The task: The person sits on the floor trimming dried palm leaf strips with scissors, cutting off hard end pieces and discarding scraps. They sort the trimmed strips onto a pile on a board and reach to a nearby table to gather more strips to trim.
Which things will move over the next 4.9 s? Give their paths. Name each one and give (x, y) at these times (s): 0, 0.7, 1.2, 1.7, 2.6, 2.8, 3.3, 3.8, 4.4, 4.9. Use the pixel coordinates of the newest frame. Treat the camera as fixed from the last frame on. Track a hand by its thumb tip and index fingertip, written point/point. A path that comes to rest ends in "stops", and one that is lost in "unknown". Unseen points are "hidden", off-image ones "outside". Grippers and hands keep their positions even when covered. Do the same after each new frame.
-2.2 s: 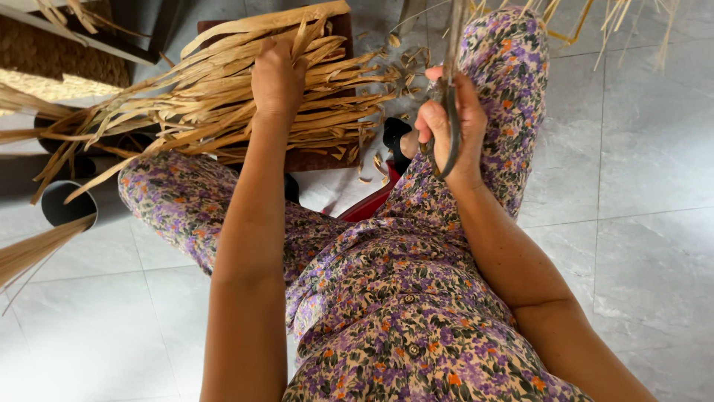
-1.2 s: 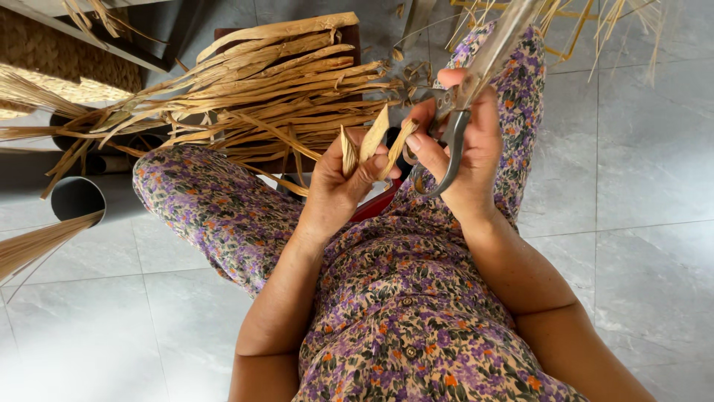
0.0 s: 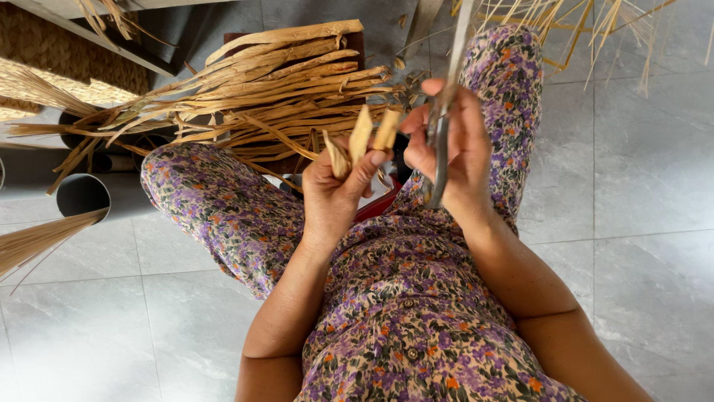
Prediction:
large metal scissors: (444, 106) (378, 135) (442, 111) (463, 98) (434, 104) (437, 103) (494, 98) (452, 126) (437, 139) (433, 143)
bunch of dried leaf strips: (357, 147) (339, 140) (324, 136) (110, 112) (296, 71) (300, 67) (364, 160) (356, 174) (346, 160) (352, 165)
left hand: (378, 156)/(376, 153) (359, 145)/(354, 151) (348, 145)/(347, 142) (98, 74)/(23, 61) (299, 60)/(296, 54) (301, 76)/(295, 64) (373, 171)/(378, 158) (385, 181)/(371, 165) (376, 162)/(377, 152) (379, 168)/(380, 157)
right hand: (405, 142)/(430, 85) (361, 188)/(382, 119) (415, 143)/(424, 105) (451, 113)/(449, 86) (417, 122)/(419, 101) (419, 118)/(423, 97) (432, 142)/(470, 87) (399, 163)/(435, 107) (389, 171)/(429, 118) (400, 160)/(427, 115)

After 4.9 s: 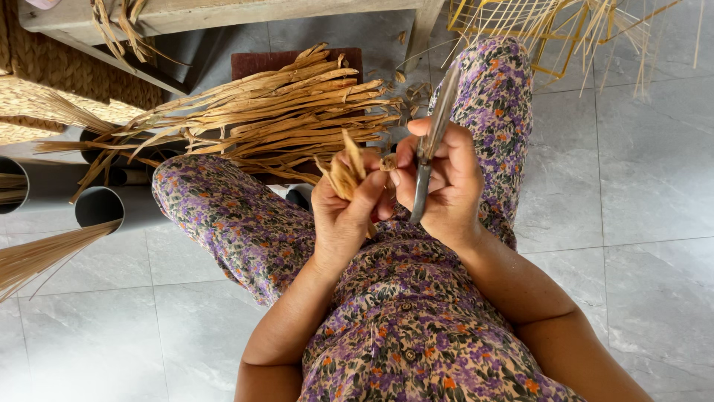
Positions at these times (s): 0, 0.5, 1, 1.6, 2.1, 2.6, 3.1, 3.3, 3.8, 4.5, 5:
large metal scissors: (427, 151) (442, 152) (437, 159) (442, 157) (437, 162) (446, 159) (411, 164) (415, 172) (438, 148) (370, 155) (370, 155)
bunch of dried leaf strips: (350, 173) (346, 176) (352, 183) (351, 181) (345, 176) (345, 172) (348, 181) (348, 182) (361, 179) (318, 154) (321, 150)
left hand: (376, 175)/(378, 165) (376, 177)/(379, 170) (377, 175)/(369, 178) (387, 186)/(381, 169) (373, 179)/(371, 168) (374, 176)/(372, 166) (379, 185)/(378, 178) (380, 180)/(374, 181) (390, 179)/(389, 169) (330, 148)/(332, 151) (337, 143)/(342, 142)
right hand: (397, 167)/(420, 124) (407, 173)/(431, 128) (402, 176)/(424, 137) (402, 175)/(433, 134) (399, 172)/(423, 135) (404, 168)/(439, 130) (394, 176)/(417, 136) (397, 175)/(422, 139) (406, 168)/(438, 135) (350, 204)/(369, 137) (353, 197)/(369, 140)

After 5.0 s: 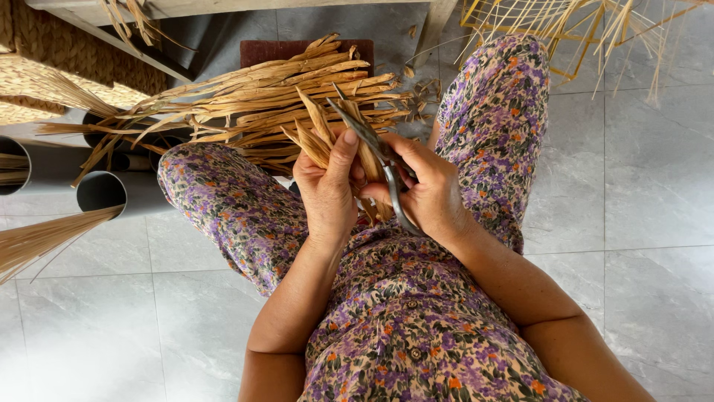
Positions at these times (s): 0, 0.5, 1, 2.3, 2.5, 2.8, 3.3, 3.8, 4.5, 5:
large metal scissors: (379, 151) (391, 139) (433, 125) (429, 119) (430, 116) (428, 121) (411, 123) (430, 119) (480, 128) (466, 146)
bunch of dried leaf strips: (330, 143) (347, 139) (321, 134) (295, 82) (288, 85) (291, 93) (316, 132) (330, 131) (367, 172) (371, 178)
left hand: (346, 137)/(351, 136) (372, 145)/(372, 134) (344, 142)/(347, 139) (309, 82)/(296, 75) (296, 90)/(284, 76) (295, 99)/(283, 89) (325, 134)/(318, 119) (345, 132)/(331, 115) (400, 173)/(398, 160) (404, 179)/(401, 167)
right hand: (361, 192)/(379, 135) (367, 174)/(386, 125) (407, 137)/(411, 117) (412, 130)/(413, 118) (413, 130)/(414, 114) (405, 145)/(416, 108) (391, 167)/(407, 113) (406, 150)/(416, 116) (430, 155)/(457, 110) (419, 161)/(445, 123)

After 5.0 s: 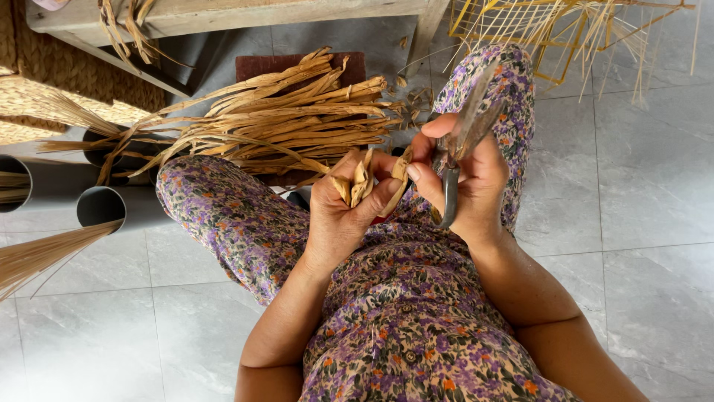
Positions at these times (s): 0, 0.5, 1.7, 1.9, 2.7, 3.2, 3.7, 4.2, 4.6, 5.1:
large metal scissors: (455, 151) (473, 140) (379, 163) (384, 163) (393, 165) (423, 144) (429, 122) (406, 140) (405, 138) (459, 109)
bunch of dried leaf strips: (364, 184) (367, 180) (329, 166) (331, 163) (337, 161) (253, 156) (278, 113) (290, 92) (293, 79) (330, 177)
left hand: (396, 184)/(393, 173) (403, 187)/(401, 172) (357, 160)/(352, 148) (361, 160)/(358, 148) (369, 167)/(366, 157) (249, 155)/(244, 133) (122, 63)/(83, 77) (292, 87)/(290, 78) (297, 81)/(287, 76) (352, 185)/(356, 177)
right hand: (411, 167)/(433, 129) (422, 161)/(447, 130) (361, 207)/(377, 148) (360, 204)/(377, 145) (373, 189)/(380, 152) (392, 161)/(397, 135) (409, 140)/(415, 114) (396, 159)/(397, 133) (394, 155)/(396, 128) (417, 153)/(442, 99)

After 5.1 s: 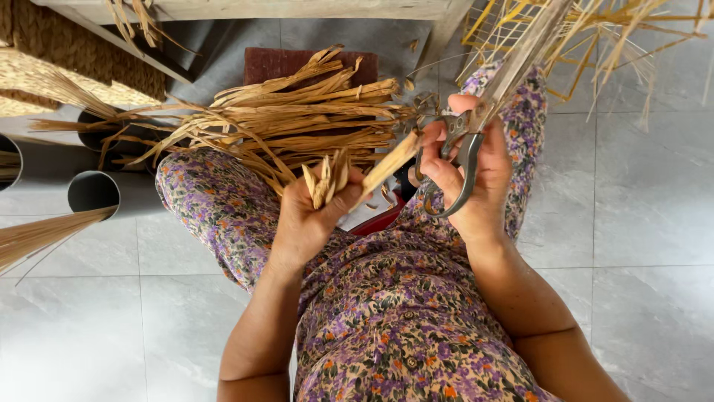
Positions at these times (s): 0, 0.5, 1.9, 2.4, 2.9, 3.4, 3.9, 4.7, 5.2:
large metal scissors: (473, 121) (466, 134) (453, 138) (452, 123) (439, 135) (429, 134) (511, 148) (394, 162) (397, 172)
bunch of dried leaf strips: (337, 179) (344, 172) (257, 145) (154, 83) (303, 90) (327, 104) (379, 187) (329, 159) (335, 156)
left hand: (358, 188)/(363, 181) (378, 172)/(380, 157) (284, 132)/(273, 112) (254, 26)/(223, 41) (301, 88)/(298, 81) (339, 114)/(322, 94) (409, 197)/(406, 166) (363, 154)/(361, 151) (370, 155)/(368, 156)
right hand: (426, 162)/(457, 109) (416, 178)/(441, 118) (427, 150)/(428, 124) (436, 134)/(434, 119) (424, 147)/(422, 134) (409, 152)/(412, 130) (436, 176)/(480, 128) (366, 219)/(392, 142) (372, 221)/(388, 154)

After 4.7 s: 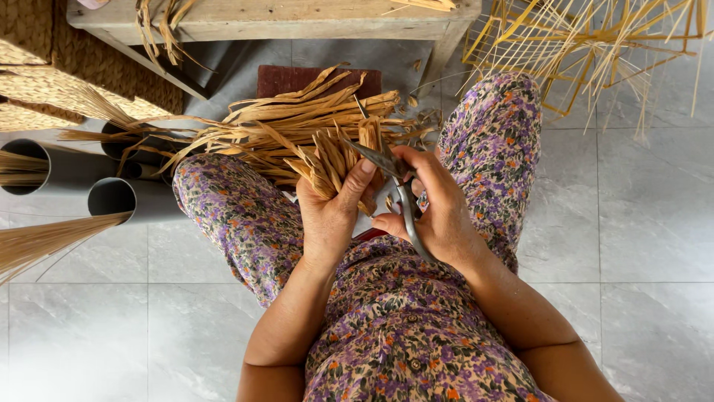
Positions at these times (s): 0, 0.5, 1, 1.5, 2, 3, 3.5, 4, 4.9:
large metal scissors: (397, 171) (400, 181) (437, 160) (406, 176) (619, 148) (493, 141) (496, 154) (518, 129) (513, 108)
bunch of dried leaf strips: (335, 168) (341, 164) (358, 168) (386, 178) (476, 175) (373, 23) outside hidden hidden
single dried leaf strip: hidden hidden hidden hidden hidden (303, 101) (303, 101) (303, 101) (340, 78)
left hand: (367, 163)/(365, 160) (373, 163)/(372, 164) (387, 173)/(384, 157) (411, 233)/(377, 115) (432, 206)/(433, 176) unknown
right hand: (369, 225)/(395, 152) (376, 227)/(392, 164) (396, 196)/(421, 149) (381, 199)/(406, 150) (547, 159)/(594, 112) (462, 151)/(475, 131) (464, 161)/(480, 142) (485, 139)/(503, 121) (482, 120)/(498, 99)

